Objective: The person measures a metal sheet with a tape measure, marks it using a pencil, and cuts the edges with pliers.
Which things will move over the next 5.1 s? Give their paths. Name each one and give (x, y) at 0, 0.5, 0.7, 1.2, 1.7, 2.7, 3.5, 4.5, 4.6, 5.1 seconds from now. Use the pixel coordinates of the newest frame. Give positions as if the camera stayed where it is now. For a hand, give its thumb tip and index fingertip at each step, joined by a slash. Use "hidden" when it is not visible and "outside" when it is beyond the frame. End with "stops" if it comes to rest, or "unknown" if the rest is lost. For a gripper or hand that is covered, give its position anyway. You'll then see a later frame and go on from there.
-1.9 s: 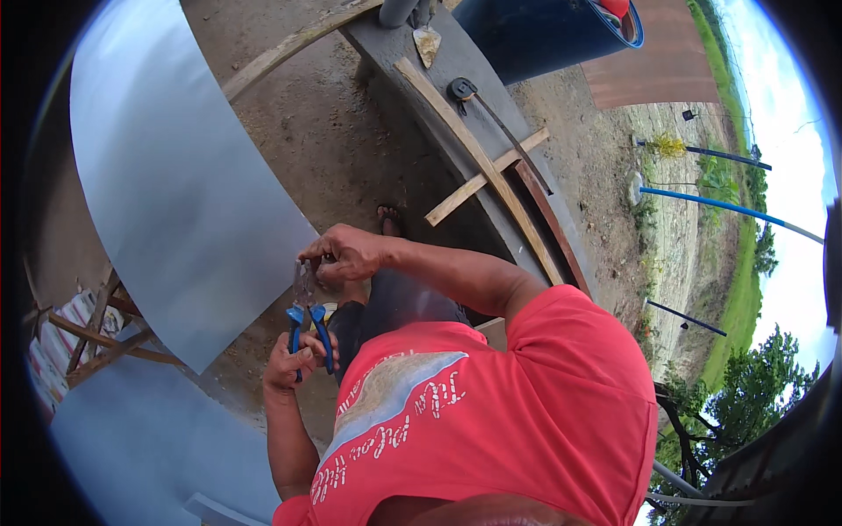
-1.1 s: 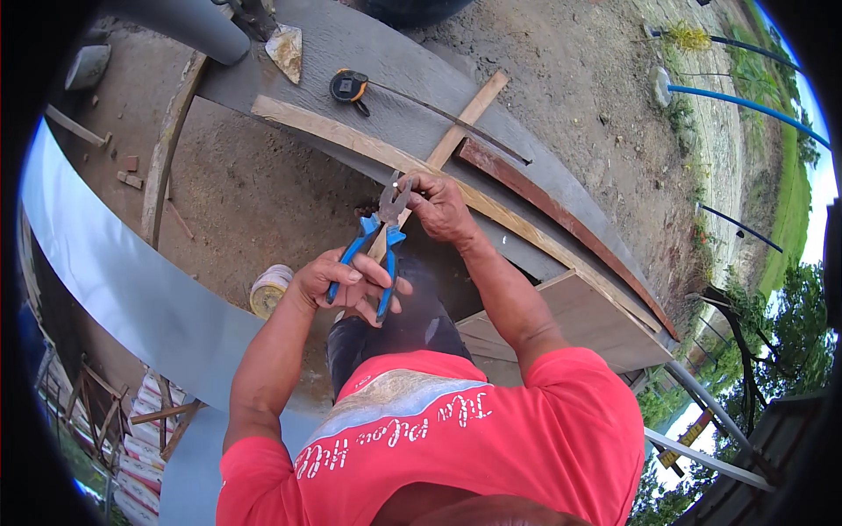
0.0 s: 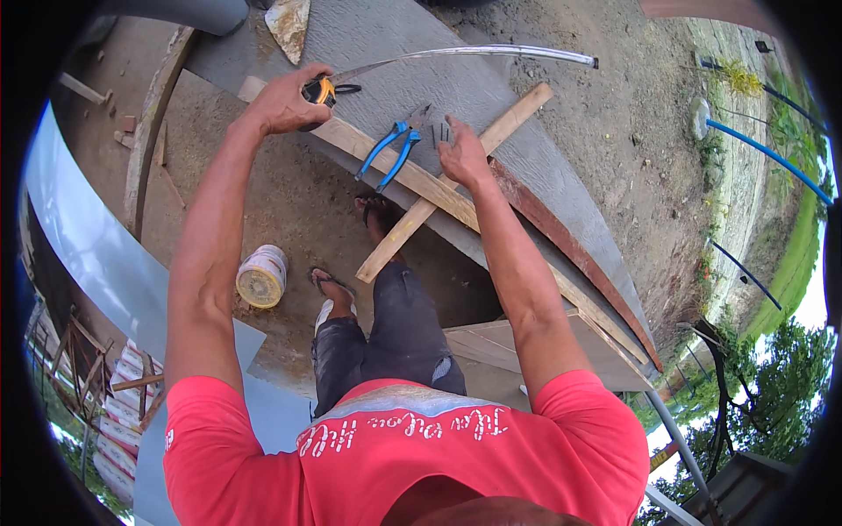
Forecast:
black and yellow tape measure: (317, 92) (349, 334) (349, 333) (324, 330) (306, 314) (307, 309) (313, 294) stops
left hand: (334, 113)/(338, 72) (357, 340)/(345, 299) (247, 369)/(253, 345) (250, 352)/(258, 345) (251, 339)/(258, 337) (247, 364)/(256, 359) unknown
right hand: (447, 141)/(458, 121) (341, 285)/(340, 290) (330, 308)/(349, 311) (300, 326)/(317, 314) (288, 311)/(300, 303) (289, 309)/(287, 305) (296, 297)/(294, 294) stops

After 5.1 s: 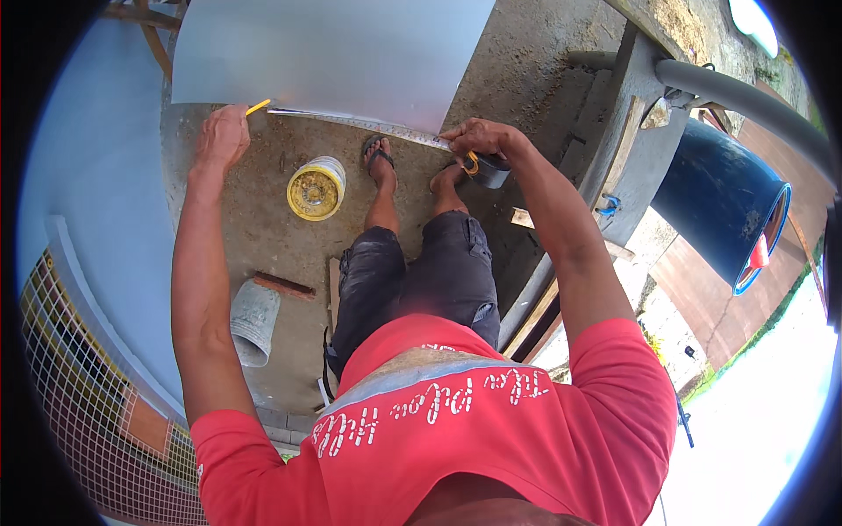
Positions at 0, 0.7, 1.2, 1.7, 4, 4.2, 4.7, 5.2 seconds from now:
blue-handled pliers: (610, 205) (610, 205) (610, 205) (610, 205) (610, 205) (610, 205) (609, 197) (550, 216)
black and yellow tape measure: (487, 168) (483, 170) (483, 168) (482, 171) (625, 227) (629, 216) (638, 211) (638, 211)
yellow pencil: (257, 108) (256, 99) (240, 120) (259, 115) hidden hidden hidden hidden
left hand: (242, 112)/(242, 113) (247, 119)/(252, 117) (226, 135)/(229, 126) (247, 121)/(244, 126) unknown
right hand: (457, 151)/(442, 146) (447, 147)/(446, 150) (447, 144)/(444, 147) (450, 147)/(446, 150) (640, 214)/(630, 225) (643, 200)/(634, 210) (595, 219)/(597, 219) (597, 223)/(597, 225)

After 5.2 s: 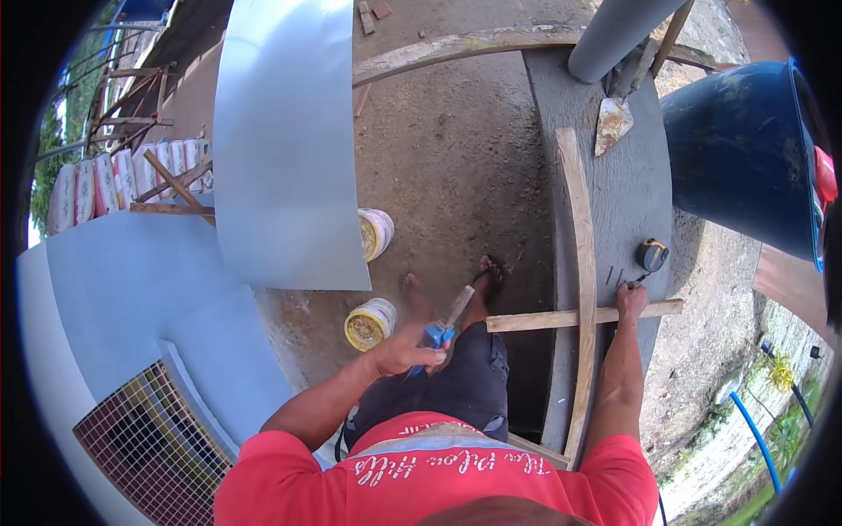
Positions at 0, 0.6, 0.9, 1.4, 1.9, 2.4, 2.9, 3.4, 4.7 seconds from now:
blue-handled pliers: (441, 333) (290, 314) (301, 299) (296, 296) (278, 290) (263, 272) (271, 259) (268, 267) (268, 266)
long flat metal sheet: (287, 138) (287, 138) (287, 138) (287, 138) (263, 235) (260, 218) (282, 223) (280, 227) (280, 236)
left hand: (438, 361)/(444, 346) (295, 311)/(300, 309) (305, 292)/(314, 290) (302, 286)/(311, 284) (283, 281)/(288, 282) (265, 261)/(271, 262) (286, 258)/(286, 260) (277, 257)/(275, 269) (277, 257)/(272, 265)
right hand: (625, 284)/(629, 286) (643, 284)/(647, 283) (574, 293)/(572, 284) (408, 271)/(424, 274) (377, 239)/(386, 241) (383, 194)/(383, 199) (403, 197)/(408, 200) (402, 197)/(404, 201) (407, 210)/(412, 211)

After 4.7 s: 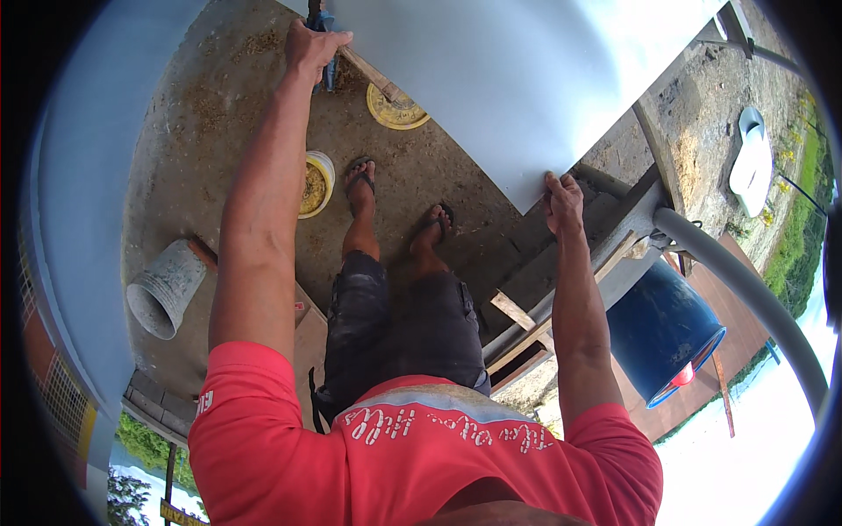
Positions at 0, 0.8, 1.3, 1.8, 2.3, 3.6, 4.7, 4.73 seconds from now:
blue-handled pliers: (320, 26) (324, 29) (289, 66) (344, 180) (285, 151) (361, 75) (375, 73) (382, 60)
long flat metal sheet: (513, 72) (519, 59) (522, 25) stops
left hand: (348, 32)/(315, 29) (357, 35)/(313, 26) (325, 71)/(311, 68) (374, 216)/(373, 187) (315, 193)/(306, 158) (353, 113)/(329, 90) (360, 118)/(339, 95) (369, 113)/(345, 88)
right hand: (550, 172)/(550, 177) (547, 172)/(548, 178) (521, 186)/(514, 177) (400, 195)/(399, 185) (412, 66)/(408, 61) (379, 78)/(380, 64) (382, 81)/(383, 73) (389, 78)/(390, 69)

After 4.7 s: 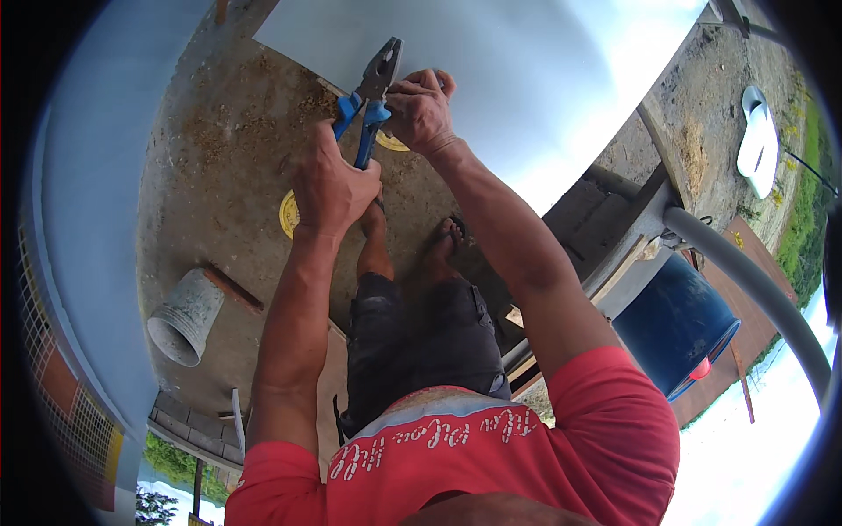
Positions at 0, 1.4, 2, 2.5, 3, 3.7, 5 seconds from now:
blue-handled pliers: (367, 101) (464, 231) (505, 164) (526, 162) (536, 170) (531, 179) (642, 150)
black and yellow tape measure: (598, 319) (598, 319) (598, 319) (598, 319) (590, 320) (571, 319) (743, 252)
left hand: (362, 159)/(334, 136) (450, 271)/(442, 236) (497, 202)/(488, 173) (522, 193)/(513, 169) (531, 192)/(528, 170) (524, 206)/(522, 182) (637, 195)/(627, 172)
right hand: (378, 115)/(377, 105) (557, 312)/(556, 315) (554, 329)/(558, 328) (568, 331)/(567, 334) (589, 323)/(588, 327) (580, 329)/(574, 334) (762, 272)/(750, 235)

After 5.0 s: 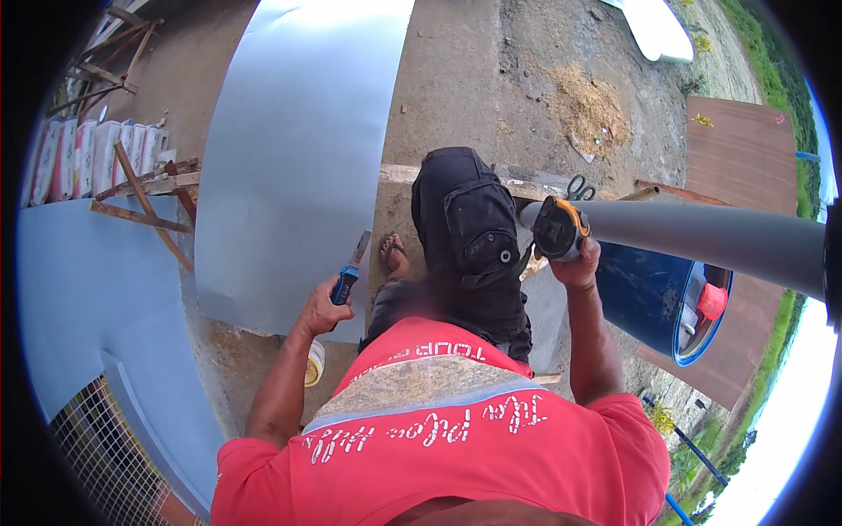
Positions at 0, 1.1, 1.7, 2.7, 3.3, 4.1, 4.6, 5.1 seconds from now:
blue-handled pliers: (349, 274) (330, 192) (382, 10) outside outside outside outside outside
black and yellow tape measure: (559, 229) (486, 13) (582, 119) outside outside outside outside outside
long flat metal sheet: (300, 158) (300, 158) (300, 158) (300, 158) (300, 158) outside outside outside
left hand: (351, 311)/(346, 297) (350, 208)/(334, 206) (382, 15)/(369, 16) outside outside outside outside outside
right hand: (582, 237)/(547, 208) (499, 1)/(485, 7) (581, 97)/(579, 108) outside outside outside outside outside

